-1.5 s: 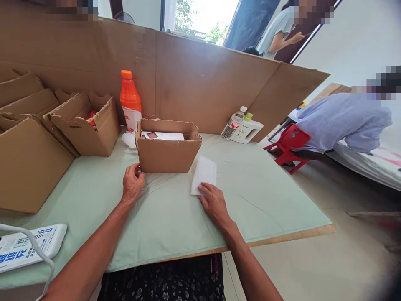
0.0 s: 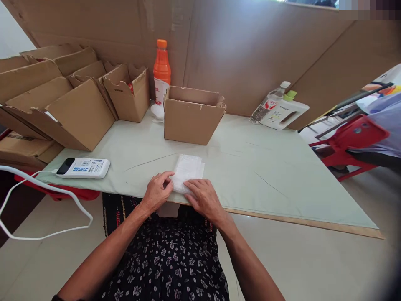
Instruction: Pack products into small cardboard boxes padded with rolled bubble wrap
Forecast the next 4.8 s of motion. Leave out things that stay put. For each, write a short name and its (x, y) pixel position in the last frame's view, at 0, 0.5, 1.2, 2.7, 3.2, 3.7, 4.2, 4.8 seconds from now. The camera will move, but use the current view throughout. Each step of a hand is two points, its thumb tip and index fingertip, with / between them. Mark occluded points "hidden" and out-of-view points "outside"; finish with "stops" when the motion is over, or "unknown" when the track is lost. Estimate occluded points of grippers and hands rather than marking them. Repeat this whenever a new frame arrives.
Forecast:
cardboard box with white product carton: (192, 117) (192, 117) (192, 117) (192, 117) (199, 113) (195, 115) (195, 117) (226, 135)
bubble wrap sheet: (188, 173) (189, 173) (184, 180) (222, 159) (224, 107) (216, 113) (251, 136) (251, 136)
left hand: (169, 182)/(174, 174) (176, 180)/(181, 177) (178, 175)/(177, 168) (191, 160)/(192, 150) (181, 115)/(188, 104) (181, 119)/(189, 105) (171, 123)/(162, 110) (197, 144)/(192, 130)
right hand: (186, 194)/(180, 185) (191, 190)/(189, 179) (187, 190)/(186, 179) (227, 146)/(228, 142) (227, 103)/(226, 102) (218, 110)/(214, 109) (223, 123)/(224, 117) (238, 162)/(242, 158)

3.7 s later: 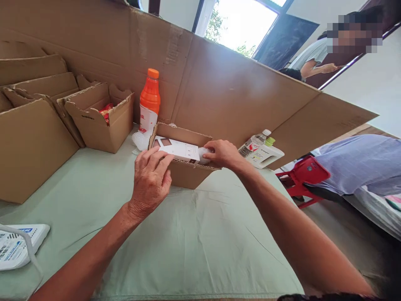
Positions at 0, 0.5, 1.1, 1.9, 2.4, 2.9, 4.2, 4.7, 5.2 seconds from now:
cardboard box with white product carton: (183, 159) (182, 160) (216, 198) (206, 190) (303, 198) (296, 184) (294, 180) stops
bubble wrap sheet: (205, 155) (246, 197) (246, 197) (246, 197) hidden hidden hidden hidden hidden
cardboard box with white product carton: (34, 149) (34, 149) (34, 149) hidden hidden hidden (22, 156) (150, 187) (156, 178)
left hand: (166, 170)/(177, 155) (152, 168)/(142, 148) (184, 207)/(178, 181) (183, 204)/(172, 183) (190, 228)/(197, 220) (192, 231)/(199, 225) outside/(3, 164) unknown
right hand: (208, 155)/(204, 151) (214, 175)/(215, 165) (233, 235)/(235, 224) (225, 219)/(248, 190) (301, 211)/(339, 212) (297, 196)/(313, 196) (151, 221)/(144, 211) (196, 220)/(197, 200) (196, 212)/(197, 197)

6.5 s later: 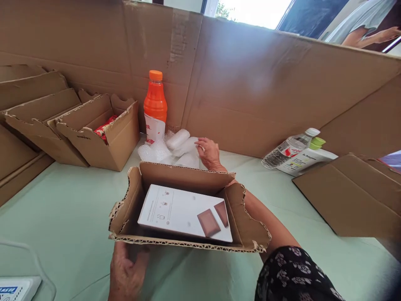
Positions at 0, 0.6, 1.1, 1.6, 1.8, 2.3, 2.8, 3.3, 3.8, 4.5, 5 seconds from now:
cardboard box with white product carton: (187, 213) (153, 200) (171, 188) (190, 181) (194, 176) (194, 179) (195, 175) (197, 178) stops
bubble wrap sheet: (190, 155) (255, 208) (258, 212) (258, 212) (258, 212) (251, 207) (262, 218) (259, 229) outside outside outside
right hand: (198, 146)/(194, 144) (267, 235)/(263, 220) (217, 231)/(217, 209) (217, 220)/(215, 210) (221, 216)/(216, 204) (269, 221)/(257, 213) (227, 207)/(219, 192) (275, 225)/(261, 216) (240, 291)/(228, 261) (217, 232)/(205, 225) outside

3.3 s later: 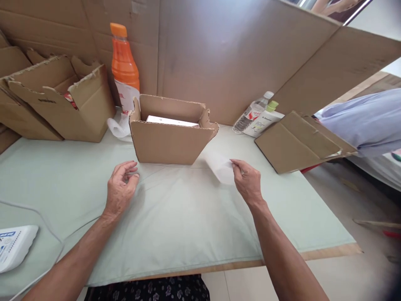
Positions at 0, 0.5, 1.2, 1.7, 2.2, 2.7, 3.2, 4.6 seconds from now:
bubble wrap sheet: (221, 168) (189, 214) (176, 223) (171, 218) (166, 249) (176, 232) (179, 218) (168, 232)
left hand: (139, 174)/(137, 165) (178, 213)/(175, 190) (135, 278)/(159, 284) (148, 264)/(167, 242) (143, 267)/(156, 217) (155, 243)/(161, 221) (153, 254)/(165, 231) (165, 231)/(152, 207)
right hand: (233, 166)/(225, 163) (206, 208)/(198, 192) (190, 174)/(181, 170) (180, 246)/(180, 229) outside (189, 265)/(191, 242) (187, 256)/(180, 245) (183, 244)/(185, 220)

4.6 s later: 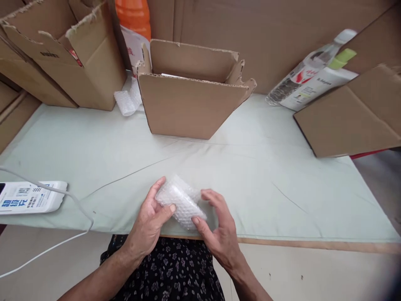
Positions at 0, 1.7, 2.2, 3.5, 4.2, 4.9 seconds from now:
cardboard box with white product carton: (191, 92) (181, 148) (170, 147) (179, 142) (194, 147) (225, 175)
bubble wrap sheet: (181, 203) hidden (128, 134) (152, 145) (183, 156) (183, 156)
left hand: (178, 202)/(166, 179) (134, 185)/(144, 180) (128, 185)/(142, 180) (135, 175)/(148, 167) (151, 171)/(141, 151) (176, 188)/(170, 168)

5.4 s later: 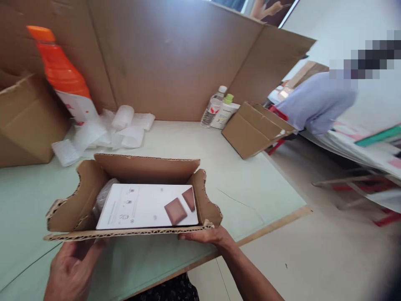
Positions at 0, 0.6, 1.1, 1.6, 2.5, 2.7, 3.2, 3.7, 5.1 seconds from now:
cardboard box with white product carton: (138, 201) (324, 188) (319, 174) (231, 172) stops
cardboard box with red snack packets: (22, 121) (22, 121) (22, 121) (22, 121) (7, 128) outside (13, 185) (126, 186) (169, 157)
bubble wrap sheet: hidden hidden hidden (59, 150) (59, 150) (59, 150) hidden hidden (81, 186)
left hand: (106, 228)/(96, 212) (161, 229)/(160, 216) (162, 229)/(163, 220) (127, 206)/(135, 192) outside outside outside (75, 251)/(44, 233) (71, 194)/(74, 196)

